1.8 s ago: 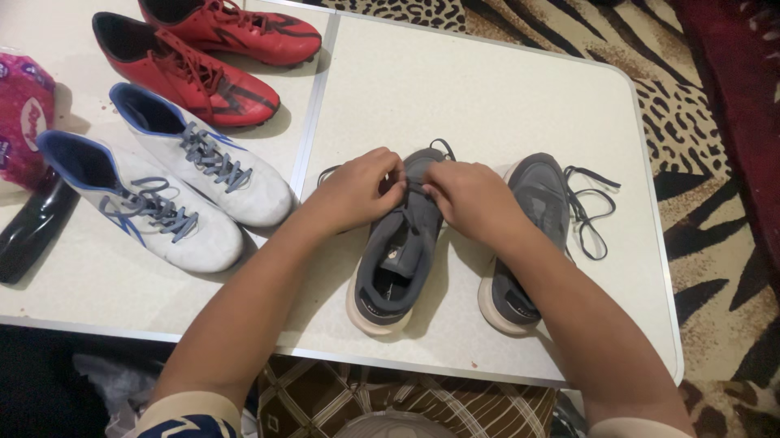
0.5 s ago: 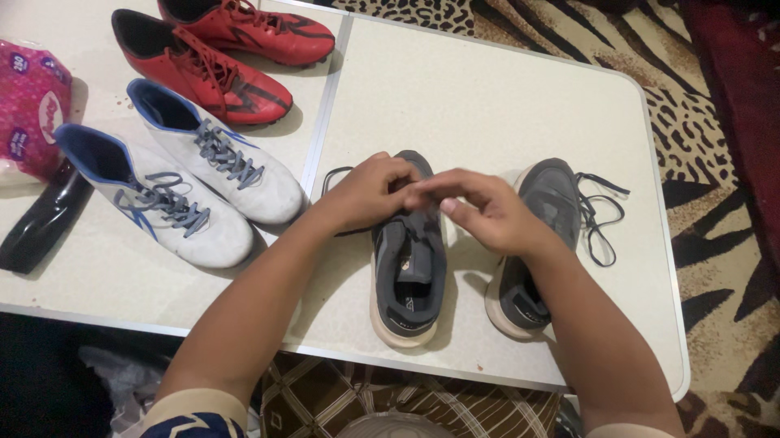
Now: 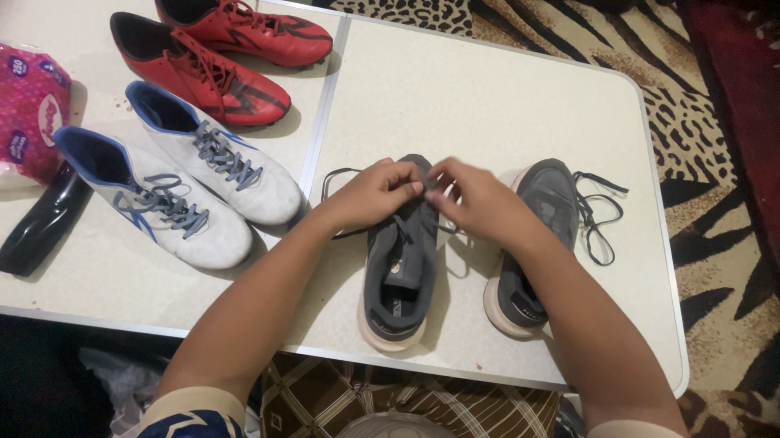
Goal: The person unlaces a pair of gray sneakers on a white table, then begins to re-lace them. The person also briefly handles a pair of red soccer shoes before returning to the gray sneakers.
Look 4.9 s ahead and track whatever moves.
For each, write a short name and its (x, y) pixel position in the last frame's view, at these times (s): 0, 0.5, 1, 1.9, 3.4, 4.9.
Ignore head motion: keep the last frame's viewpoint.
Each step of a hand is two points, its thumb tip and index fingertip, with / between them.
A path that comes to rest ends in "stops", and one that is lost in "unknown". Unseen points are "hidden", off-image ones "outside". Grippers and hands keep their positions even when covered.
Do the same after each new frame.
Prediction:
dark gray shoelace: (425, 195) (426, 194) (434, 186) (412, 186) (408, 191) (435, 187)
left hand: (419, 189)/(416, 193) (423, 205)/(420, 197) (425, 196)/(415, 186) (419, 164)/(414, 171) (408, 151)/(413, 165) (434, 205)/(430, 184)
right hand: (431, 198)/(433, 180) (432, 185)/(436, 177) (448, 165)/(450, 164) (430, 202)/(431, 195) (431, 208)/(432, 200) (471, 149)/(466, 153)

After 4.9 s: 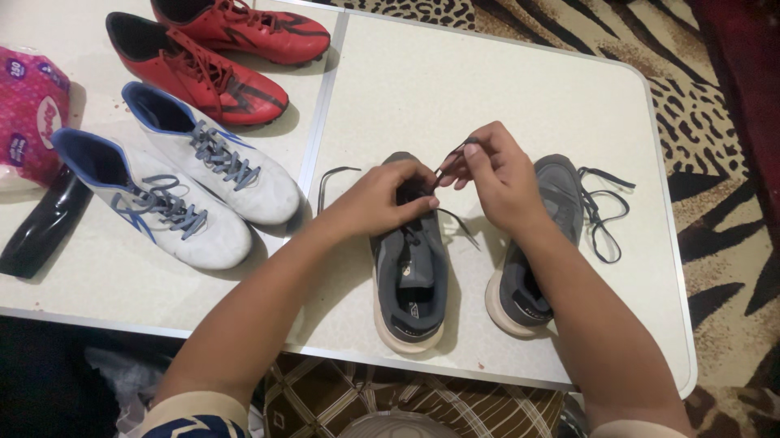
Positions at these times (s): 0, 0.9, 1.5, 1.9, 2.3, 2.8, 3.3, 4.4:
dark gray shoelace: (435, 185) (423, 173) (423, 168) (436, 184) (453, 173) (426, 186) (441, 184) (432, 183)
left hand: (434, 203)/(430, 181) (428, 175)/(424, 168) (404, 158)/(420, 168) (402, 152)/(413, 166) (434, 204)/(432, 190) (417, 180)/(408, 176) (424, 201)/(409, 189) (434, 222)/(433, 212)
right hand: (471, 145)/(467, 149) (431, 196)/(428, 188) (444, 177)/(449, 180) (468, 148)/(466, 155) (538, 124)/(534, 123) (432, 197)/(434, 187) (469, 157)/(468, 158) (438, 179)/(441, 184)

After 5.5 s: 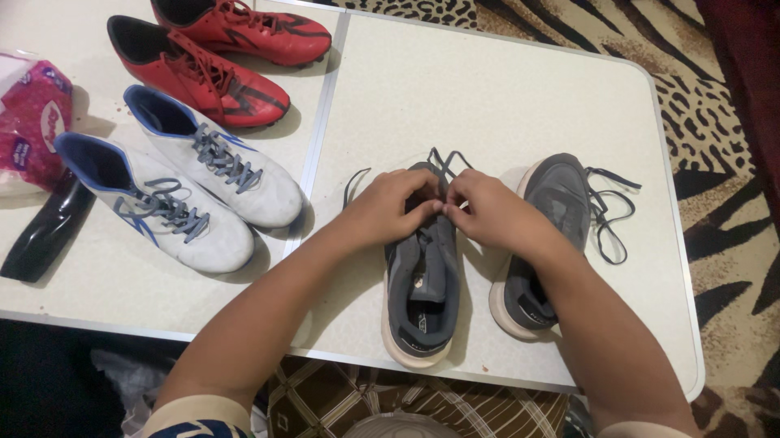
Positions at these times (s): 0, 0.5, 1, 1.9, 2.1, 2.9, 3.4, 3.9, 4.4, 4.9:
dark gray shoelace: (440, 195) (443, 194) (438, 194) (450, 195) (446, 192) (450, 188) (457, 173) (391, 194) (390, 213) (401, 205)
left hand: (436, 208)/(434, 197) (440, 210)/(434, 196) (428, 207)/(428, 195) (417, 212)/(432, 202) (411, 213)/(433, 190) (435, 227)/(437, 194) (432, 228)/(436, 198) (373, 143)/(382, 133) (373, 146)/(370, 130) (406, 207)/(410, 200)
right hand: (444, 210)/(452, 206) (446, 205)/(452, 201) (440, 215)/(436, 206) (449, 195)/(450, 204) (447, 199)/(448, 194) (449, 192)/(451, 199) (479, 147)/(474, 159) (427, 213)/(431, 199) (420, 244)/(418, 231) (452, 191)/(455, 189)

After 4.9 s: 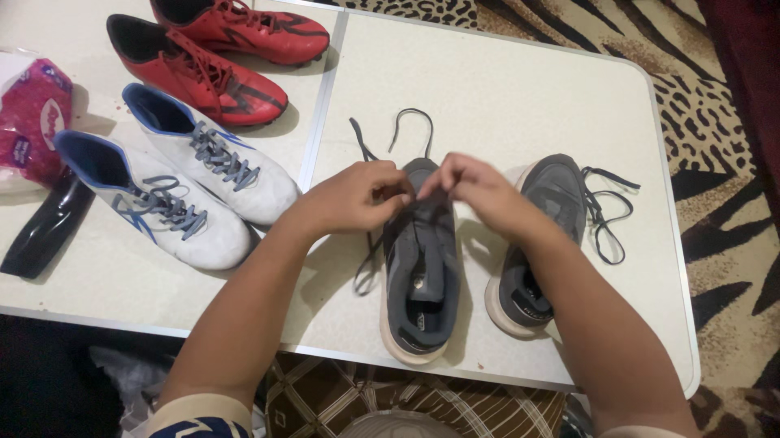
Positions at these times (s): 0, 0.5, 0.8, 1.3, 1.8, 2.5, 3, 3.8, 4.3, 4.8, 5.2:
gray sneaker: (419, 262) (417, 261) (419, 261) (418, 261) (418, 260) (414, 248) (416, 247) (437, 259) (440, 260) stops
dark gray shoelace: (397, 203) (396, 209) (434, 195) (402, 210) (412, 204) (410, 182) (408, 186) (405, 192) (382, 176) (377, 162) (381, 164)
left hand: (402, 206)/(406, 199) (399, 212)/(391, 202) (401, 204)/(390, 204) (398, 181)/(385, 184) (401, 197)/(385, 196) (406, 179)/(390, 182) (411, 202)/(408, 188) (429, 206)/(401, 218) (364, 132)/(356, 160) (425, 193)/(415, 180) (389, 145)/(395, 159)
right hand: (448, 190)/(451, 188) (425, 223)/(427, 222) (574, 106)/(552, 136) (429, 212)/(426, 198) (470, 159)/(472, 140) (447, 218)/(421, 180) (449, 209)/(437, 183) (445, 226)/(428, 194) (449, 229)/(422, 194) (450, 227)/(428, 191) (458, 224)/(433, 188)

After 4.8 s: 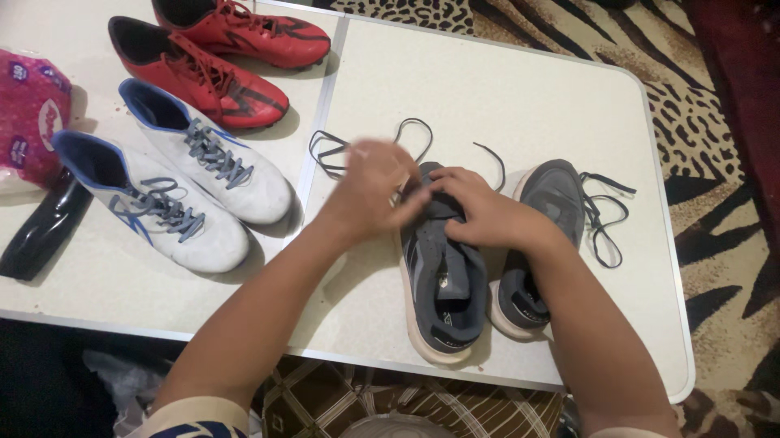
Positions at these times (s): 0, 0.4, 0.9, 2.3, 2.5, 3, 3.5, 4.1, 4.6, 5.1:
dark gray shoelace: (378, 164) (380, 167) (367, 164) (363, 158) (337, 166) (370, 160) (352, 167) stops
left hand: (425, 195)/(416, 182) (389, 148)/(394, 162) (400, 173)/(390, 158) (334, 130)/(329, 119) (411, 197)/(413, 175) (371, 147)/(369, 144) (424, 209)/(416, 199) (428, 199)/(426, 194) (420, 182)/(415, 184) (424, 208)/(410, 202)
right hand: (450, 229)/(428, 194) (458, 226)/(432, 190) (456, 222)/(434, 189) (456, 221)/(435, 174) (455, 221)/(434, 174) (456, 223)/(431, 176) (454, 221)/(433, 176) (456, 221)/(432, 177) (457, 217)/(430, 184) (454, 220)/(433, 187)

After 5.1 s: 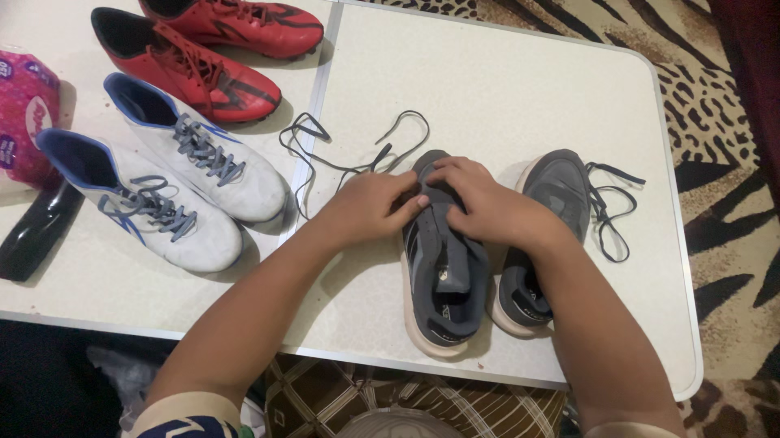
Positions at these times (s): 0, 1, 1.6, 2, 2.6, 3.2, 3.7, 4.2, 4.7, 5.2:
gray sneaker: (442, 254) (444, 255) (444, 256) (446, 257) (442, 257) (442, 259) (442, 265) (443, 232) (463, 210) (478, 193)
dark gray shoelace: (346, 167) (352, 168) (351, 167) (350, 168) (351, 161) (354, 156) (375, 160) (370, 171) stops
white and blue soccer shoe: (145, 207) (145, 207) (145, 207) (145, 207) (145, 207) (145, 207) (145, 207) (132, 215) (111, 223) (111, 223)
white and blue soccer shoe: (201, 150) (201, 150) (201, 150) (201, 150) (201, 150) (201, 150) (201, 150) (201, 150) (190, 158) (172, 158)
left hand: (421, 204)/(408, 197) (416, 185)/(408, 193) (416, 210)/(405, 203) (414, 207)/(412, 202) (373, 136)/(379, 153) (382, 183)/(361, 155) (393, 183)/(403, 156) (225, 220)/(217, 187) (275, 200)/(272, 189) (249, 106)/(210, 60)
right hand: (453, 215)/(432, 181) (445, 219)/(425, 186) (432, 222)/(423, 200) (437, 220)/(430, 196) (436, 222)/(429, 194) (451, 208)/(444, 182) (471, 334)/(449, 259) (461, 309)/(444, 262) (437, 262)/(425, 234) (411, 279)/(388, 237)

